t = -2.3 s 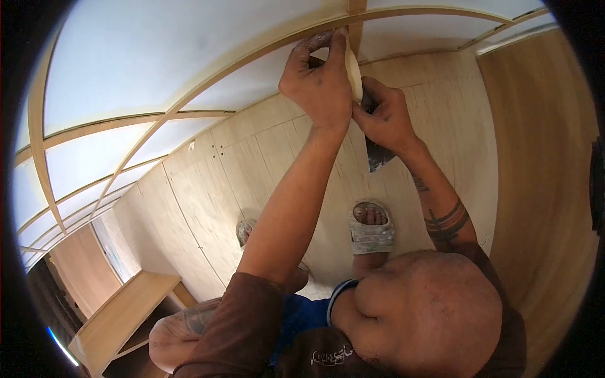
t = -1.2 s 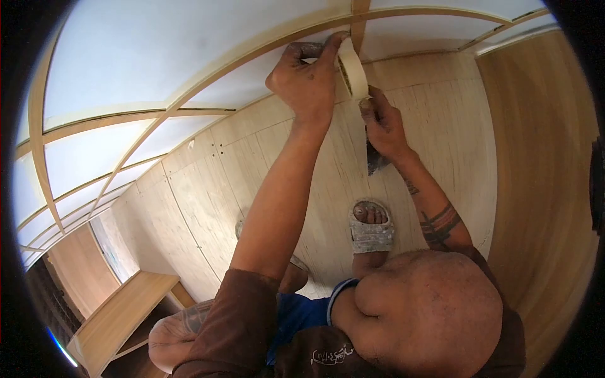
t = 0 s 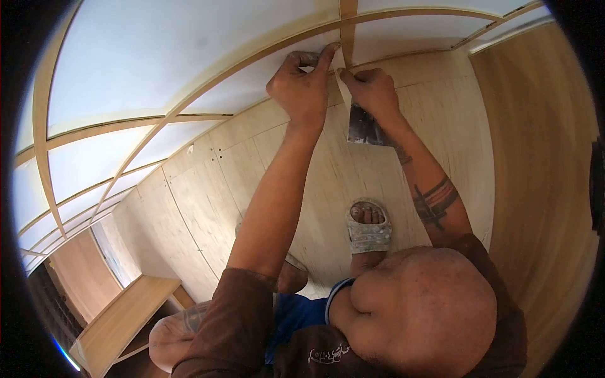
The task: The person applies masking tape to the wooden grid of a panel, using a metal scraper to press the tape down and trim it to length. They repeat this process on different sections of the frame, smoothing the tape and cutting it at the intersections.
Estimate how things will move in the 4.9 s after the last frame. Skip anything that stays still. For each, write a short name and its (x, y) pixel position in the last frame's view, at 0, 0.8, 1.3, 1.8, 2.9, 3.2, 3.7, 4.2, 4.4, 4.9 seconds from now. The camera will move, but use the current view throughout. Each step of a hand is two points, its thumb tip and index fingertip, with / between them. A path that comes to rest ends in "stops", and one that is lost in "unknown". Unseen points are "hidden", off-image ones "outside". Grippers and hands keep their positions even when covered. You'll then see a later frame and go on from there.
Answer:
left hand: (331, 46)/(315, 59) (331, 59)/(317, 67) (335, 62)/(318, 73) stops
right hand: (340, 72)/(354, 86) (336, 66)/(346, 67) (341, 67)/(348, 78) (339, 69)/(349, 84) (340, 66)/(346, 77) (341, 71)/(349, 83) (341, 66)/(346, 72) (337, 64)/(346, 68) (337, 64)/(346, 70) (339, 67)/(349, 81)

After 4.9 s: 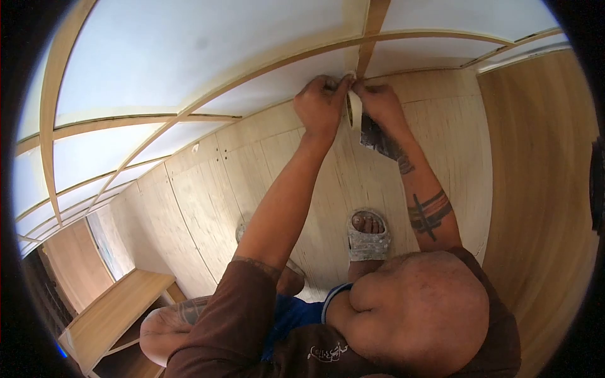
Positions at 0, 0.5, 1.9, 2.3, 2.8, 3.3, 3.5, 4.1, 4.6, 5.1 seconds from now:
roll of cream masking tape: (354, 111) (353, 110) (357, 115) (358, 111) (354, 111) (357, 124) (361, 157) (364, 158) (360, 145) (361, 133)
flat metal scraper: (377, 137) (378, 134) (382, 135) (382, 130) (376, 136) (372, 184) (381, 205) (381, 205) (379, 197) (378, 186)
right hand: (353, 80)/(360, 93) (352, 77)/(359, 90) (353, 84)/(359, 102) (354, 81)/(357, 94) (353, 80)/(360, 91) (351, 126)/(356, 133) (359, 143)/(363, 161) (358, 146)/(362, 159) (356, 132)/(364, 149) (356, 123)/(368, 142)

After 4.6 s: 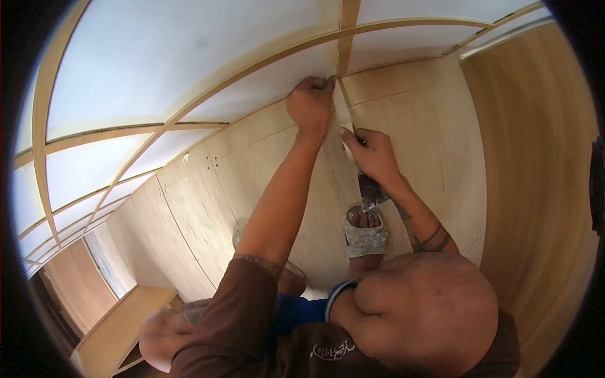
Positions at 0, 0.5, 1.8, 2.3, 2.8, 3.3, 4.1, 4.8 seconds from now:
roll of cream masking tape: (348, 140) (348, 128) (348, 127) (346, 124) (348, 124) (353, 123) stops
flat metal scraper: (372, 190) (370, 179) (369, 178) (369, 179) (369, 182) (376, 183) (320, 128) (316, 83)
left hand: (333, 79)/(321, 82) (330, 80)/(320, 85) (332, 76)/(322, 85) (334, 76)/(322, 84) (329, 77)/(318, 81) (324, 85)/(314, 93) (311, 141)/(303, 132) (305, 91)/(310, 83)
right hand: (342, 127)/(353, 144) (342, 118)/(356, 136) (341, 116)/(351, 128) (340, 117)/(348, 125) (343, 122)/(351, 133) (355, 116)/(359, 129) stops

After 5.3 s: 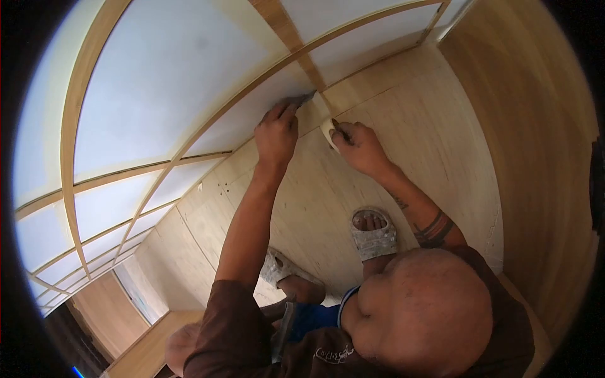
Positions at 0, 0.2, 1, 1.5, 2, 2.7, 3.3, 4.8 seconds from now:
roll of cream masking tape: (333, 133) (327, 131) (335, 127) (339, 120) (321, 177) (326, 161) (277, 220) (258, 167)
flat metal scraper: (298, 101) (296, 99) (296, 98) (297, 96) (277, 108) (327, 199) (324, 204) (324, 204)
left hand: (293, 111)/(294, 102) (289, 111)/(291, 101) (295, 112)/(299, 97) (297, 111)/(303, 95) (282, 119)/(286, 103) (313, 193)/(308, 172) (202, 239)/(201, 217) (235, 169)/(232, 166)
right hand: (334, 129)/(340, 132) (327, 131)/(330, 134) (331, 132)/(336, 126) (334, 124)/(338, 123) (336, 193)/(328, 183) (356, 172)/(335, 167) (308, 217)/(282, 220) (262, 181)/(262, 169)

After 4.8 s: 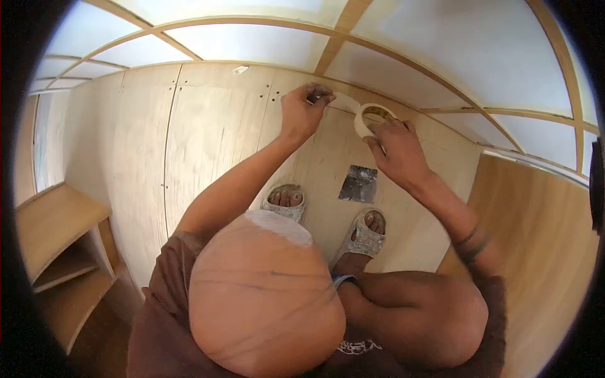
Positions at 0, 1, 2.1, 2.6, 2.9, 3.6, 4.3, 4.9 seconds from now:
roll of cream masking tape: (375, 124) (366, 104) (362, 101) (363, 100) (369, 104) (427, 145) (425, 122) (425, 120)
left hand: (330, 97)/(326, 91) (332, 79)/(327, 76) (333, 75)/(326, 74) (330, 74)/(317, 75) stops
right hand: (369, 138)/(371, 127) (347, 108)/(355, 106) (343, 98)/(353, 96) (341, 99)/(351, 99) (354, 115)/(363, 108) (408, 138)/(416, 144) (415, 112)/(423, 127) (414, 108)/(422, 123)

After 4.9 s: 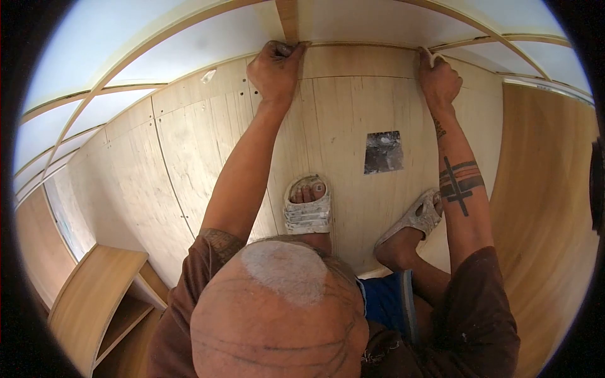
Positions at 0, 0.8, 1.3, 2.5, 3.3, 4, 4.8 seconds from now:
flat metal scraper: (383, 152) (383, 152) (383, 152) (383, 152) (383, 152) (391, 155) (397, 81)
left hand: (307, 42)/(288, 51) (312, 48)/(293, 52) (375, 63)/(369, 42) (374, 75)/(367, 45) (415, 77)/(423, 47) (387, 163)/(392, 130) (404, 81)/(397, 81)

